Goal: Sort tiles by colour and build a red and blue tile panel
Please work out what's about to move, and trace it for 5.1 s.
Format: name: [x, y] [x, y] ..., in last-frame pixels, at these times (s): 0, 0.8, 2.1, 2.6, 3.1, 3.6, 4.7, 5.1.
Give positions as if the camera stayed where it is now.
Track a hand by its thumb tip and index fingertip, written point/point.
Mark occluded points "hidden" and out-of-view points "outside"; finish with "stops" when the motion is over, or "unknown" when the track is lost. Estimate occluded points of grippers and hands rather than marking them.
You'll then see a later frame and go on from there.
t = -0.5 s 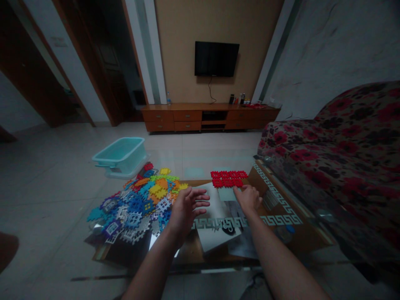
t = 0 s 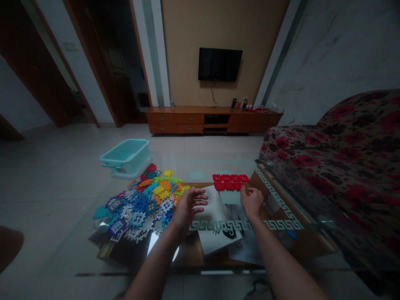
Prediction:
red window tile: [146, 183] [146, 183] [146, 183] [146, 182] [173, 186] [199, 207] [199, 213] [201, 209]
left hand: [194, 187]/[204, 192] [163, 197]/[155, 193] [155, 193]/[148, 196] [149, 186]/[150, 183] [172, 189]/[165, 184] [196, 203]/[194, 204] [196, 202]/[194, 194] [175, 191]/[173, 188]
right hand: [244, 187]/[246, 190] [215, 214]/[214, 211] [209, 220]/[209, 217] [209, 220]/[209, 217] [207, 218]/[206, 216] [206, 207]/[205, 210] [201, 210]/[202, 203] [198, 212]/[204, 205]

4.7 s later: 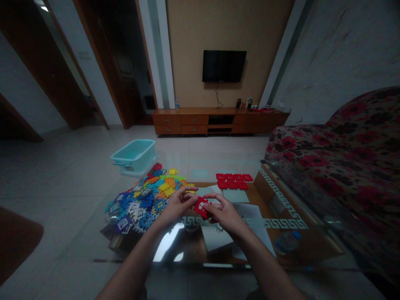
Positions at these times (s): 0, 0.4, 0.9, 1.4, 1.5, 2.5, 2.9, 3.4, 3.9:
red window tile: [202, 208] [203, 203] [191, 205] [189, 205] [190, 205] [204, 195] [214, 190] [207, 192] [203, 197]
red window tile: [157, 167] [157, 167] [157, 167] [160, 165] [161, 165] [177, 166] [195, 191] [194, 195] [200, 199]
left hand: [199, 197]/[198, 190] [179, 188]/[178, 184] [165, 173]/[159, 171] [170, 169]/[164, 167] [170, 169]/[164, 167] [179, 164]/[173, 158] [198, 188]/[194, 181] [192, 193]/[190, 187] [200, 203]/[199, 197]
right hand: [204, 205]/[205, 198] [201, 206]/[207, 200] [192, 203]/[193, 201] [191, 205]/[190, 201] [191, 205]/[191, 201] [203, 194]/[202, 191] [215, 191]/[215, 187] [209, 193]/[211, 188] [204, 200]/[203, 193]

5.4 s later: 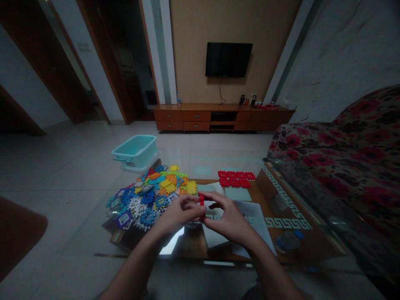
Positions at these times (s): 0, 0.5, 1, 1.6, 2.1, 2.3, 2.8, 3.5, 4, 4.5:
red window tile: [202, 207] [200, 205] [200, 212] [200, 214] [199, 214] [199, 215] [200, 215] [200, 214] [196, 206] [193, 196]
red window tile: [201, 204] [199, 204] [199, 212] [198, 214] [198, 214] [198, 215] [199, 215] [198, 214] [195, 206] [192, 196]
left hand: [205, 209]/[200, 202] [203, 204]/[202, 203] [201, 201]/[205, 208] [200, 199]/[204, 209] [200, 200]/[202, 212] [199, 200]/[202, 212] [201, 202]/[202, 214] [201, 200]/[202, 211] [195, 193]/[197, 201] [189, 188]/[192, 191]
right hand: [204, 217]/[197, 192] [201, 217]/[199, 190] [205, 220]/[199, 201] [204, 222]/[199, 202] [204, 223]/[198, 203] [204, 222]/[197, 202] [205, 222]/[198, 204] [204, 223]/[197, 203] [200, 215]/[199, 192] [196, 205]/[195, 201]

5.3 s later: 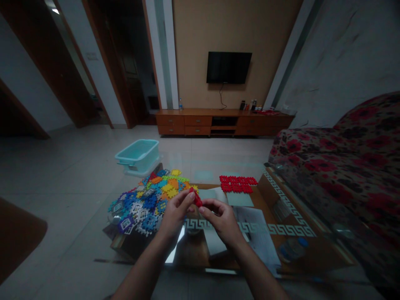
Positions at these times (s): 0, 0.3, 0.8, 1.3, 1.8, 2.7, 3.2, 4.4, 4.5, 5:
red window tile: [197, 198] [197, 198] [197, 198] [211, 191] [263, 185] [259, 188] stops
red window tile: [196, 198] [195, 198] [196, 199] [209, 192] [262, 186] [258, 189] stops
left hand: [193, 194]/[196, 194] [193, 195]/[196, 195] [193, 194]/[196, 195] [183, 188]/[193, 189] [182, 188]/[194, 190] [184, 186]/[196, 190] stops
right hand: [200, 208]/[200, 205] [199, 208]/[199, 205] [200, 209]/[200, 205] [214, 199]/[214, 198] [261, 189]/[266, 192] [257, 192]/[263, 194] stops

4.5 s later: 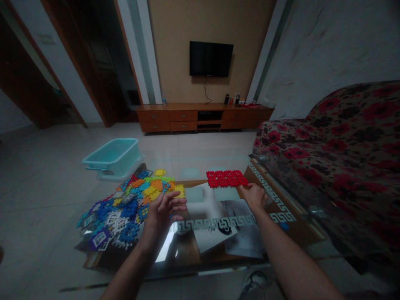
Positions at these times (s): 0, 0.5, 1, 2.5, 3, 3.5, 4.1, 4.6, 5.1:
left hand: [164, 192]/[180, 194] [165, 193]/[180, 194] [166, 194]/[180, 195] [153, 218]/[149, 207] [106, 219]/[104, 213] [125, 225]/[121, 220] [135, 227]/[128, 218] [153, 209]/[151, 201] [174, 206]/[174, 195]
right hand: [242, 186]/[248, 186] [242, 186]/[248, 186] [242, 186]/[248, 186] [201, 227]/[201, 226] [197, 251]/[199, 249] [196, 250]/[198, 248] [194, 249]/[196, 248] [194, 251]/[196, 248] [193, 247]/[195, 244]

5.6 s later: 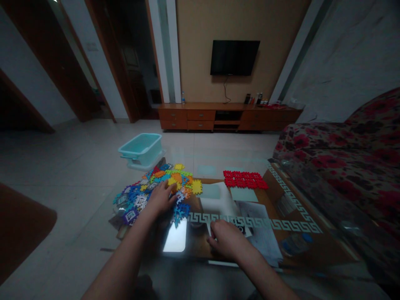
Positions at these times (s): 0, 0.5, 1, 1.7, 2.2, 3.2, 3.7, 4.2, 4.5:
left hand: [176, 196]/[176, 185] [161, 190]/[154, 179] [158, 199]/[150, 191] [175, 192]/[176, 184] [181, 189]/[179, 180] [177, 183]/[177, 181] [168, 182]/[167, 179] [179, 188]/[177, 183] [171, 186]/[168, 177]

